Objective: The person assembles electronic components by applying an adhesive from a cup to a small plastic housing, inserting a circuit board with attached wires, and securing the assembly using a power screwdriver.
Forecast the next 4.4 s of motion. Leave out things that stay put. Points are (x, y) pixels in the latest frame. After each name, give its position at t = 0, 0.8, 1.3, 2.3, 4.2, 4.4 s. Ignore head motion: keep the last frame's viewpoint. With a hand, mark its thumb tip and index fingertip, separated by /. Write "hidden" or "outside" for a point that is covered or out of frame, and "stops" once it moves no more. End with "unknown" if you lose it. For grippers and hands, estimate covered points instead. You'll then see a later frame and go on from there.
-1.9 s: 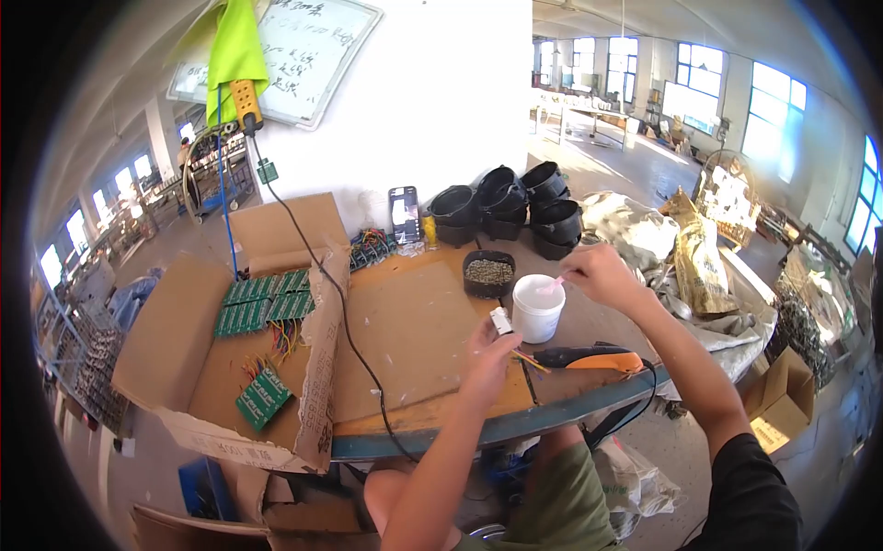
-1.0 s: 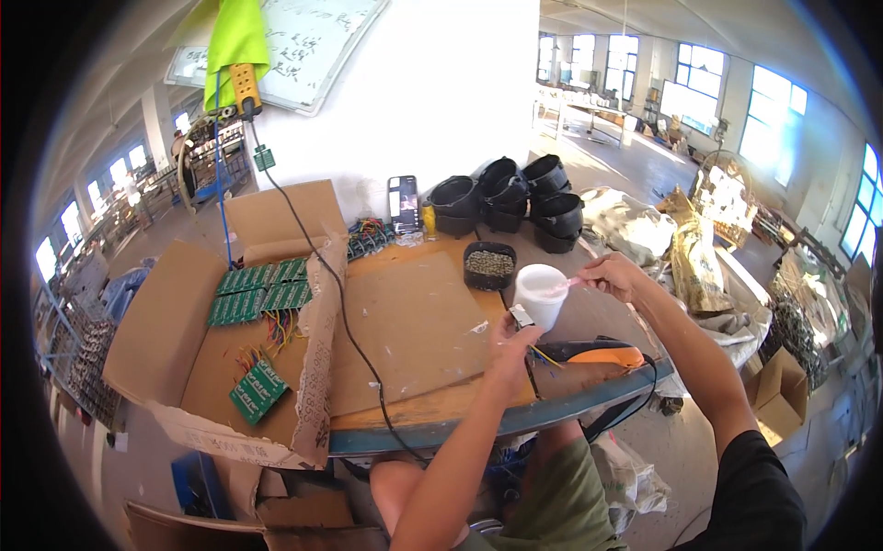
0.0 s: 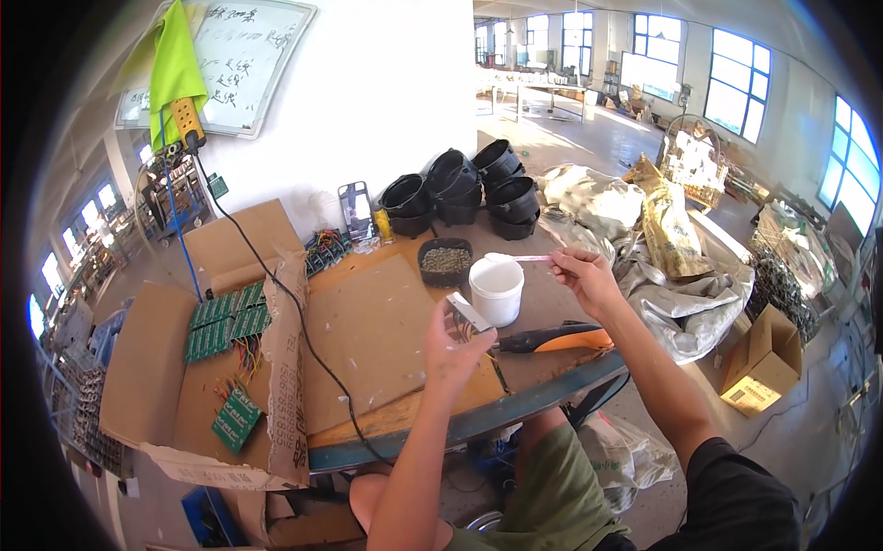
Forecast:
green circuit board with wires and metal bar: (468, 314) (471, 321) (474, 323) (477, 321) (454, 316) (442, 312)
pink plastic spoon: (516, 258) (504, 295) (507, 310) (514, 274) (515, 327) (506, 320)
left hand: (492, 332)/(459, 297) (494, 351)/(470, 301) (495, 356)/(472, 300) (495, 356)/(474, 295) (475, 347)/(423, 286) (472, 342)/(409, 287)
right hand: (558, 256)/(551, 255) (544, 289)/(537, 283) (550, 301)/(543, 295) (555, 271)/(548, 263) (563, 319)/(556, 311) (558, 320)/(551, 312)

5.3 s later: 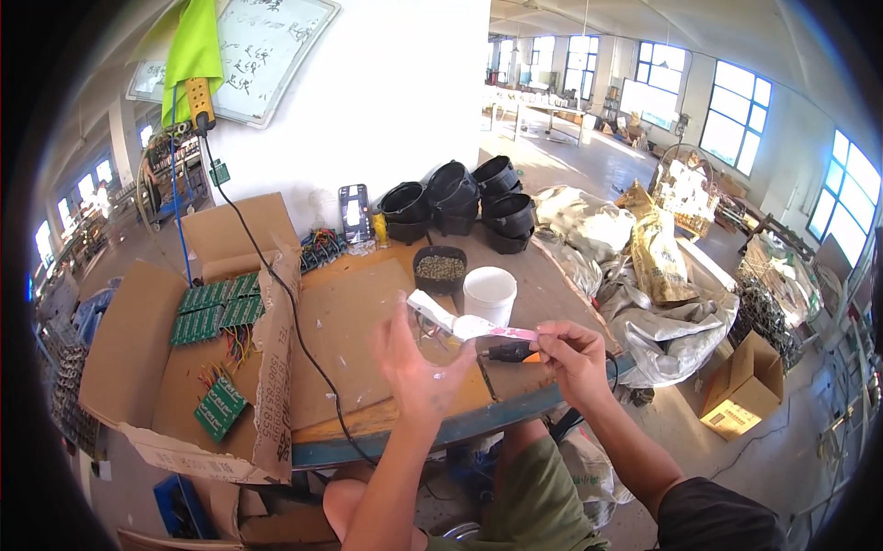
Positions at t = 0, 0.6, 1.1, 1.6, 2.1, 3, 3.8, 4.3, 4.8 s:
green circuit board with wires and metal bar: (433, 314) (460, 341) (431, 329) (433, 302) (461, 280) (469, 281) (464, 279) (463, 281) (439, 268)
pink plastic spoon: (494, 331) (503, 291) (515, 279) (523, 276) (518, 279) (521, 282) (520, 286) (523, 281) (509, 284)
left hand: (466, 341)/(405, 295) (436, 352)/(475, 328) (393, 322)/(451, 326) (400, 283)/(447, 304) (444, 255)/(465, 288) (451, 255)/(474, 287) (445, 256)/(470, 283) (441, 258)/(473, 285) (418, 260)/(444, 269)
right hand: (546, 337)/(541, 328) (554, 301)/(546, 291) (549, 285)/(541, 283) (554, 287)/(549, 281) (546, 286)/(541, 282) (548, 291)/(543, 287) (549, 295)/(544, 289) (551, 290)/(547, 288) (536, 279)/(543, 272)

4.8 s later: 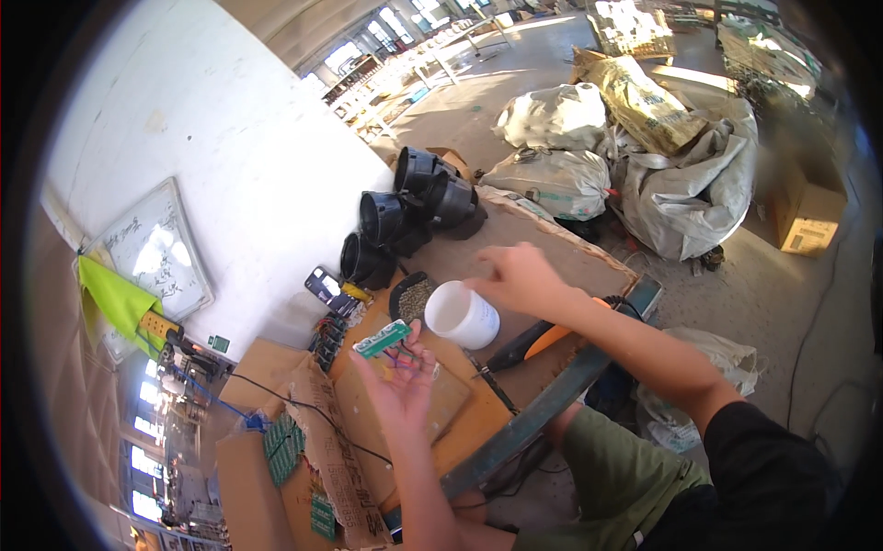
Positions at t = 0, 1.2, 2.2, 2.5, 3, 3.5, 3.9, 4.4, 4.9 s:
green circuit board with wires and metal bar: (382, 340) (416, 441) (450, 478) (453, 475) (452, 460) (329, 454) (349, 491) (396, 508) (372, 434)
round black housing: hidden hidden hidden hidden hidden (732, 304) (439, 434) (413, 469) (413, 469)
left hand: (356, 353)/(390, 333) (440, 444)/(386, 438) (479, 460)/(414, 478) (482, 458)/(417, 478) (480, 456)/(415, 460) (340, 453)/(339, 447) (383, 490)/(351, 472) (444, 520)/(388, 480) (429, 503)/(421, 474)
right hand: (477, 283)/(485, 266) (698, 383)/(696, 380) (671, 386)/(677, 380) (671, 385)/(677, 379) (682, 387)/(689, 379) (737, 332)/(737, 287) (479, 448)/(445, 383) (458, 515)/(432, 487) (439, 455)/(450, 457)

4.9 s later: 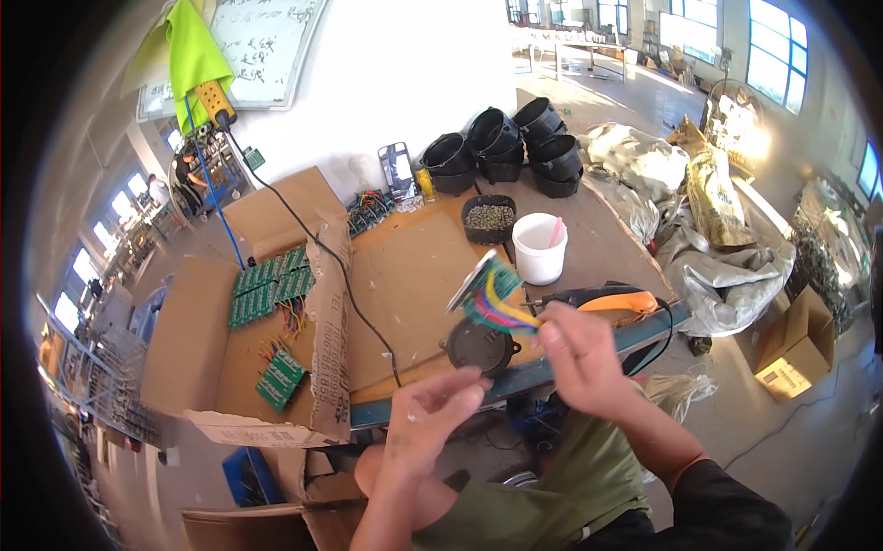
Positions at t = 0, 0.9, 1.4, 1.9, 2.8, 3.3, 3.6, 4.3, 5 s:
green circuit board with wires and metal bar: (486, 284) (498, 323) (483, 325) (478, 331) (483, 343) stops
orange and black power screwdriver: (602, 300) (602, 300) (602, 300) (602, 300) (602, 300) (602, 300) (602, 300) (593, 265) (658, 272)
left hand: (475, 394)/(461, 366) (492, 374)/(441, 323) (500, 364)/(445, 326) (507, 359)/(451, 328) (511, 358)/(452, 333) (516, 356)/(454, 335) (468, 326)/(419, 307) (483, 217)/(486, 213) (420, 302)/(429, 295)
right hand: (539, 335)/(539, 344) (532, 300)/(550, 319) (503, 305)/(521, 311) (497, 314)/(518, 311) (491, 329)/(502, 326) (482, 330)/(498, 318) (566, 300)/(585, 307) (585, 258)/(605, 277) (650, 268)/(646, 243)

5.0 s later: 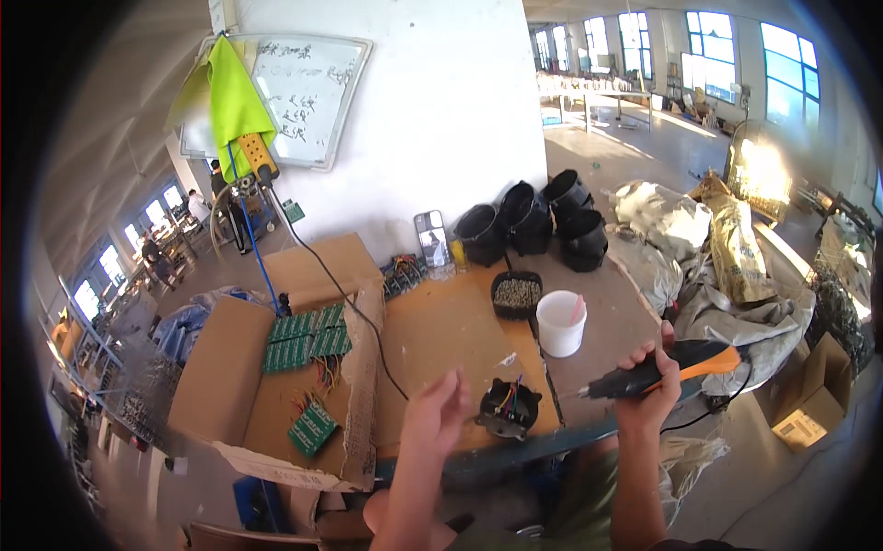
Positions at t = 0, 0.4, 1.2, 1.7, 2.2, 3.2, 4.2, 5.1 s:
orange and black power screwdriver: (662, 371) (611, 458) (655, 442) (650, 418) (627, 392) (543, 352) (517, 353) (542, 355)
left hand: (452, 374)/(461, 368) (497, 461)/(506, 461) (514, 467)/(524, 467) (511, 450)/(523, 458) (506, 422)/(515, 415) (516, 448)/(490, 386) (519, 448)/(492, 393) (512, 449)/(498, 414)
right hand: (662, 355)/(661, 329) (592, 450)/(618, 394) (645, 445)/(647, 418) (659, 456)/(658, 430) (676, 413)/(668, 396) (547, 408)/(567, 385) (525, 407)/(542, 385) (510, 398)/(525, 386)

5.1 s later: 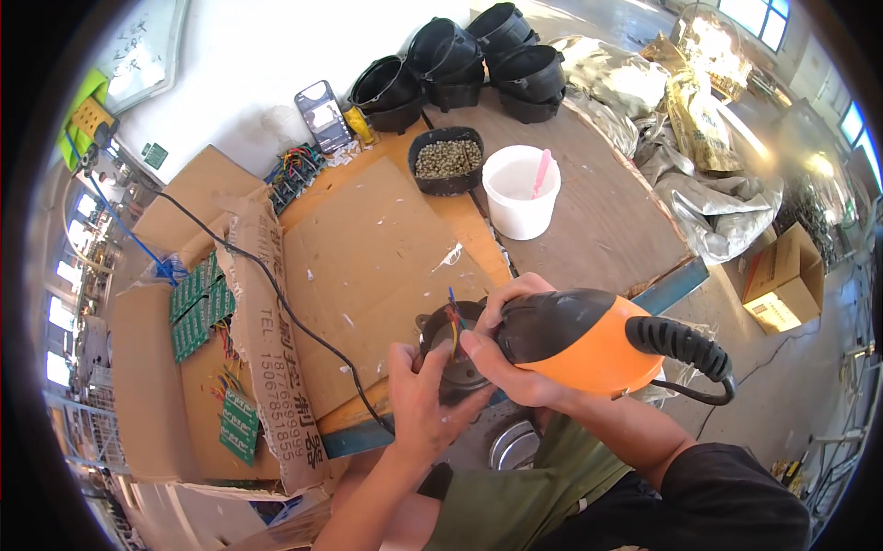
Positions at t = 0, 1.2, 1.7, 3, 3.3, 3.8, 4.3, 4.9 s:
green circuit board with wires and metal bar: (455, 347) (458, 348) (465, 346) (482, 331) stops
round black housing: (455, 349) (458, 351) (465, 351) (484, 330) stops
orange and black power screwdriver: (573, 340) (536, 303) (522, 290) (671, 357) (679, 370) (675, 364) (663, 413) (652, 381)
left hand: (485, 388)/(453, 346) (487, 377)/(455, 343) (490, 372)/(456, 344) (418, 332)/(432, 336) (430, 336)/(443, 343) (435, 350)/(450, 350) (425, 354)/(443, 364) (406, 376)/(422, 356)
right hand: (468, 335)/(491, 315) (457, 327)/(476, 292) (455, 339)/(455, 301) (690, 357)/(682, 270) (708, 359)/(695, 295) (700, 347)/(694, 280) (705, 409)/(700, 344) (699, 374)/(690, 322)

